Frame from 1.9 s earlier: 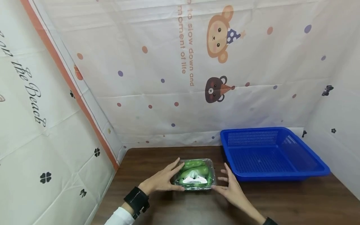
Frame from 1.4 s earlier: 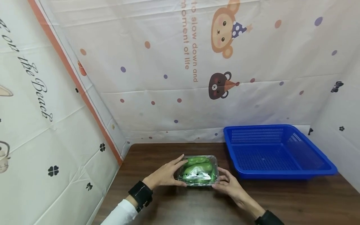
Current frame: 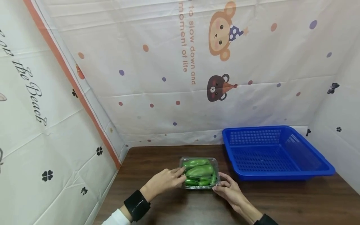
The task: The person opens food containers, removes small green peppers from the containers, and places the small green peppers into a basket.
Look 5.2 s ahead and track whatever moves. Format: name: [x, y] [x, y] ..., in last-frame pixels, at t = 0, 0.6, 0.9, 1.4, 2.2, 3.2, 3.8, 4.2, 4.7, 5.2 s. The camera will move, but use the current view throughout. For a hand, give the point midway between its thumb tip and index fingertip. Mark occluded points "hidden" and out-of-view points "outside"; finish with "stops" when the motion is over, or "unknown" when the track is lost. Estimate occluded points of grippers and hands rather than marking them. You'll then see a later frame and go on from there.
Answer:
right hand: [219, 183] [221, 180] [219, 177] [220, 186] [219, 180] [214, 176] [214, 152] [215, 137] [216, 145] [206, 158]

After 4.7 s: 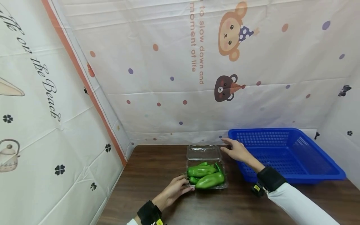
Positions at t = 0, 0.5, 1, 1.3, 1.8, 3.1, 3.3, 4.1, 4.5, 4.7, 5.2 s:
large light green pepper: [210, 181] [210, 181] [210, 181] [206, 184] [206, 183] [216, 152] [221, 141] [252, 126] [257, 133] [258, 136] [255, 142]
right hand: [223, 145] [212, 157] [208, 181] [209, 185] [209, 185] [220, 149] [225, 142] [255, 127] [261, 133] [261, 134] [258, 139]

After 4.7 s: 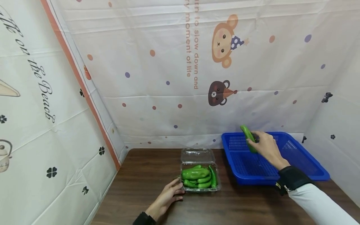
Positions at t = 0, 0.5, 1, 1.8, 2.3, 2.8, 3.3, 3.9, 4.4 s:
large light green pepper: [249, 137] [247, 143] [243, 157] [240, 164] stops
right hand: [252, 137] [249, 142] [244, 153] [240, 159] [240, 160] [230, 140] [206, 153] [199, 175] [201, 177]

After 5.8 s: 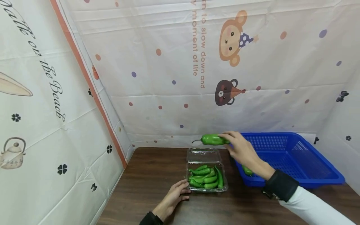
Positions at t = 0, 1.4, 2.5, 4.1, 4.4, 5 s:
large green pepper with a long stem: [215, 140] [260, 118] [265, 143] hidden [255, 168] [256, 168]
right hand: [224, 142] [269, 123] [270, 148] unknown

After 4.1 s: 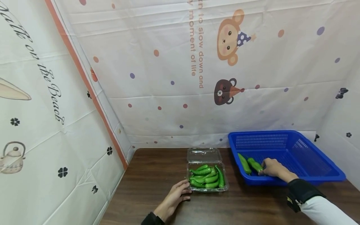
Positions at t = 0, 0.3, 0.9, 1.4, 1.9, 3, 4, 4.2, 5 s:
pair of thin green peppers: [202, 170] [202, 170] [202, 170] [202, 170] [202, 170] [201, 172] [200, 171] [200, 170] [214, 140]

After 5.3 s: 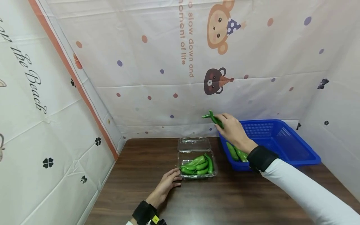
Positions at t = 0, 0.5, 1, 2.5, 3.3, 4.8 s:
pair of thin green peppers: [216, 121] [239, 99] [247, 103] [233, 149] [234, 152] [234, 152]
right hand: [217, 121] [238, 100] [247, 103] [236, 153] [232, 129] [199, 170]

